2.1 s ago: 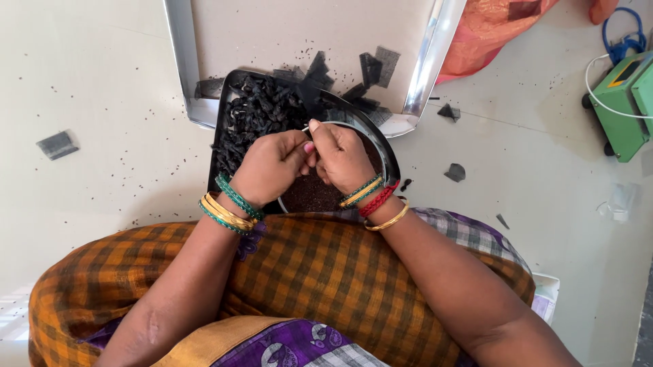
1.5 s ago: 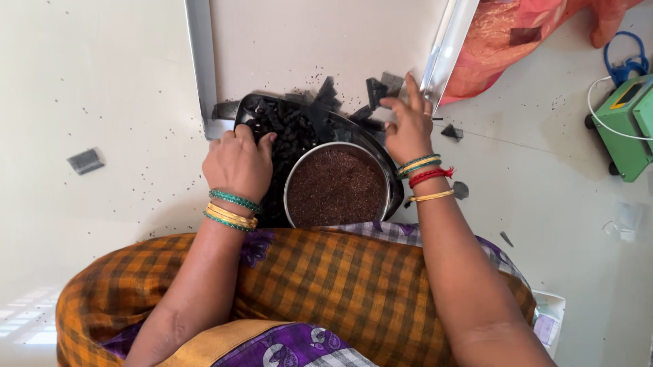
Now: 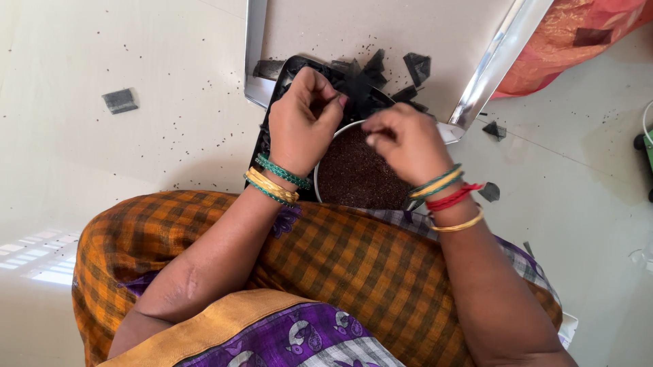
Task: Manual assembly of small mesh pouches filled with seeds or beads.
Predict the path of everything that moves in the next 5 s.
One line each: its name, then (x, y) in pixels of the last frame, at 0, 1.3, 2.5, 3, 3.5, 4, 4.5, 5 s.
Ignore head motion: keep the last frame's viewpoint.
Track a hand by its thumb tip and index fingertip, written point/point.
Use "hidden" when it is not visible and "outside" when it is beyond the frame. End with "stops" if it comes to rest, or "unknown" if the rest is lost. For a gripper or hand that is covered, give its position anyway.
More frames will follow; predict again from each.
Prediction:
black mesh piece for a seed pouch: (347, 99) (365, 126) (351, 133) (357, 136) (360, 127) (366, 121) (362, 117) (358, 119)
left hand: (339, 97)/(323, 97) (348, 127)/(356, 121) (343, 132)/(354, 121) (345, 137)/(356, 125) (344, 125)/(351, 115) (357, 131)/(358, 108) (353, 119)/(352, 109) (348, 123)/(349, 104)
right hand: (370, 135)/(363, 121) (387, 104)/(379, 98) (363, 127)/(364, 124) (365, 131)/(361, 127) (376, 123)/(377, 118) (370, 134)/(368, 114) (364, 124)/(368, 119) (367, 119)/(367, 111)

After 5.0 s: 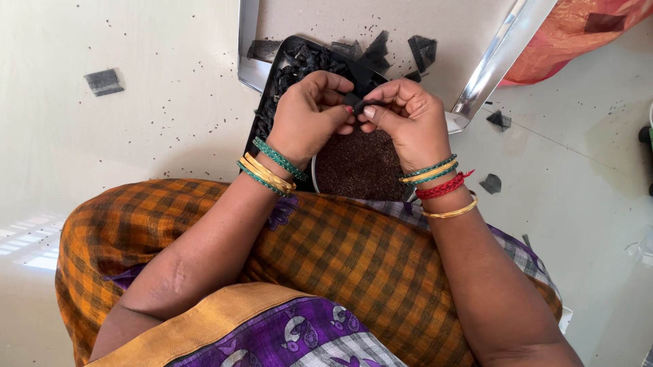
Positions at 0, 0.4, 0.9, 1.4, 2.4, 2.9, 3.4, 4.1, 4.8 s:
black mesh piece for a seed pouch: (359, 105) (367, 104) (357, 107) (357, 113) (364, 110) (360, 104) (365, 101) (374, 118) (372, 120)
left hand: (350, 109)/(350, 89) (348, 112)/(358, 94) (340, 107)/(360, 86) (347, 103)/(351, 98) (348, 115)/(363, 95) (350, 100)/(352, 95) (349, 109)/(354, 90) (358, 119)/(367, 110) (361, 122)/(362, 123)
right hand: (370, 106)/(370, 97) (370, 105)/(372, 95) (372, 106)/(369, 96) (373, 107)/(367, 91) (381, 101)/(377, 96) (381, 114)/(367, 97) (367, 112)/(369, 95) (375, 118)/(377, 110) (362, 135)/(356, 111)

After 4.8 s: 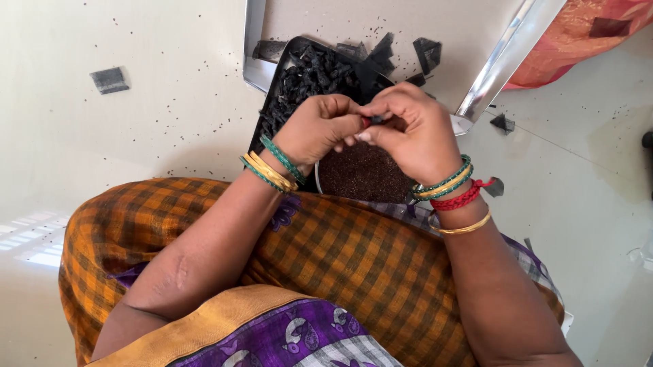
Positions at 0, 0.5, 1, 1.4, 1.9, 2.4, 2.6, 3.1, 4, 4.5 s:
black mesh piece for a seed pouch: (373, 120) (368, 105) (343, 102) (362, 122) (360, 113) (362, 115) (360, 112) (357, 105) hidden hidden
left hand: (363, 122)/(364, 122) (361, 113)/(373, 112) (337, 88)/(349, 98) (360, 125)/(365, 133) (357, 118)/(358, 125) (360, 116)/(358, 123) (360, 121)/(362, 122) (355, 110)/(352, 127) (328, 105)/(308, 97) (351, 103)/(336, 98)
right hand: (363, 134)/(358, 111) (379, 107)/(384, 104) (355, 119)/(356, 114) (365, 128)/(361, 113) (370, 111)/(368, 104) (371, 101)/(378, 107) (371, 97)/(383, 116) (363, 108)/(358, 99) (428, 118)/(448, 111) (445, 102)/(447, 97)

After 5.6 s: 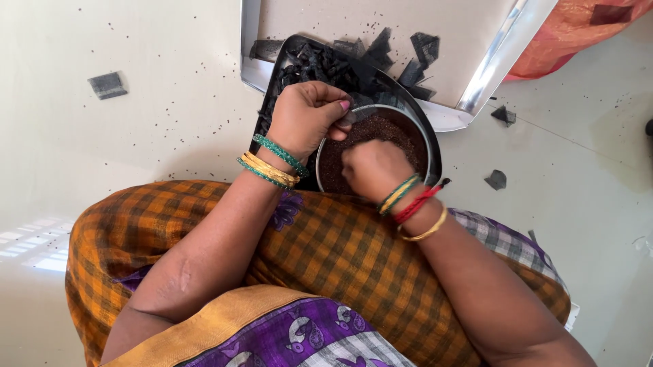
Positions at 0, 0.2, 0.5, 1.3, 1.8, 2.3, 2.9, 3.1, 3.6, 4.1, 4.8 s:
black mesh piece for a seed pouch: (350, 117) (357, 116) (351, 115) (352, 120) (362, 112) (364, 111) (370, 123) (365, 126) (362, 105) (354, 95) (363, 123)
left hand: (346, 103)/(349, 99) (346, 107)/(351, 102) (347, 109)/(350, 105) (343, 113)/(350, 109) (349, 118)/(355, 107) (355, 114)/(357, 104) (356, 126)/(357, 125) (355, 126)/(357, 125) (360, 114)/(370, 116) (349, 102)/(363, 101) (358, 127)/(362, 137)
right hand: (347, 171)/(352, 169) (370, 132)/(371, 132) (356, 113)/(360, 108) (363, 117)/(357, 111) (370, 113)/(374, 110) (370, 110)/(368, 104) (361, 134)/(358, 116) (361, 129)/(356, 116) (373, 105)/(386, 101) (365, 102)/(372, 98) (365, 130)/(355, 113)

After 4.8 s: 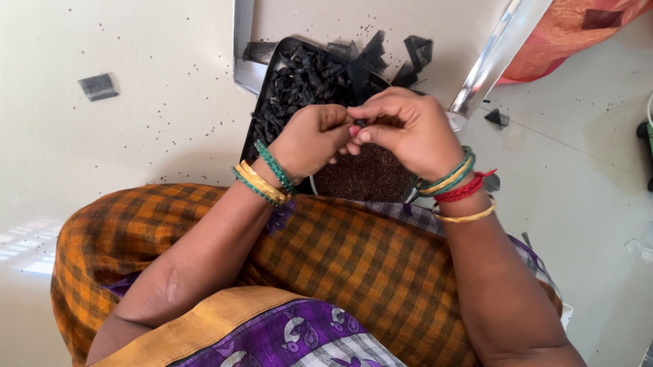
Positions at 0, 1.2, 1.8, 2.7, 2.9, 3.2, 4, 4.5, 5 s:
black mesh piece for a seed pouch: (360, 123) (351, 113) hidden hidden hidden hidden hidden hidden hidden
black mesh piece for a seed pouch: (421, 94) (421, 94) (420, 95) (363, 106) (361, 102) (359, 104) (372, 124) (348, 122) (351, 124)
left hand: (355, 127)/(359, 137) (347, 117)/(348, 131) (315, 108)/(305, 111) (360, 118)/(359, 117) (358, 112)/(345, 106) (363, 114)/(360, 102) (358, 121)/(361, 106) (341, 106)/(343, 102) (342, 106)/(342, 105)
right hand: (362, 130)/(352, 113) (358, 111)/(356, 115) (430, 93)/(431, 95) (375, 111)/(384, 96) (370, 113)/(368, 105) (368, 111)/(378, 114) (376, 105)/(386, 107) (339, 172)/(348, 161) (342, 164)/(350, 162)

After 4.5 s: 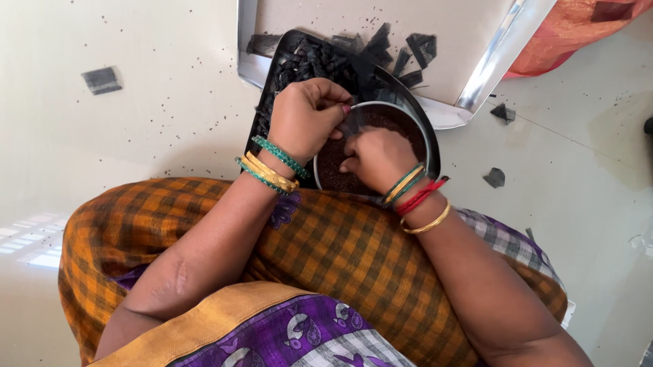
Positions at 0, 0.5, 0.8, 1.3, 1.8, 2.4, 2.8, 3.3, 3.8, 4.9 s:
black mesh piece for a seed pouch: (353, 120) (356, 122) (355, 118) (359, 119) (361, 112) (365, 106) (364, 104) (366, 103) (371, 103) (361, 108)
left hand: (346, 105)/(348, 100) (348, 104)/(347, 104) (351, 105)/(351, 105) (355, 106)/(355, 106) (350, 114)/(348, 100) (341, 100)/(353, 89) (354, 107)/(360, 93) (363, 111)/(364, 88) (357, 107)/(355, 83) (353, 106)/(352, 116)
right hand: (343, 170)/(352, 160) (347, 162)/(354, 161) (358, 120)/(365, 117) (370, 109)/(367, 102) (375, 108)/(381, 102) (382, 109)/(374, 95) (369, 107)/(373, 102) (376, 110)/(370, 97) (379, 103)/(381, 98) (363, 114)/(359, 88)

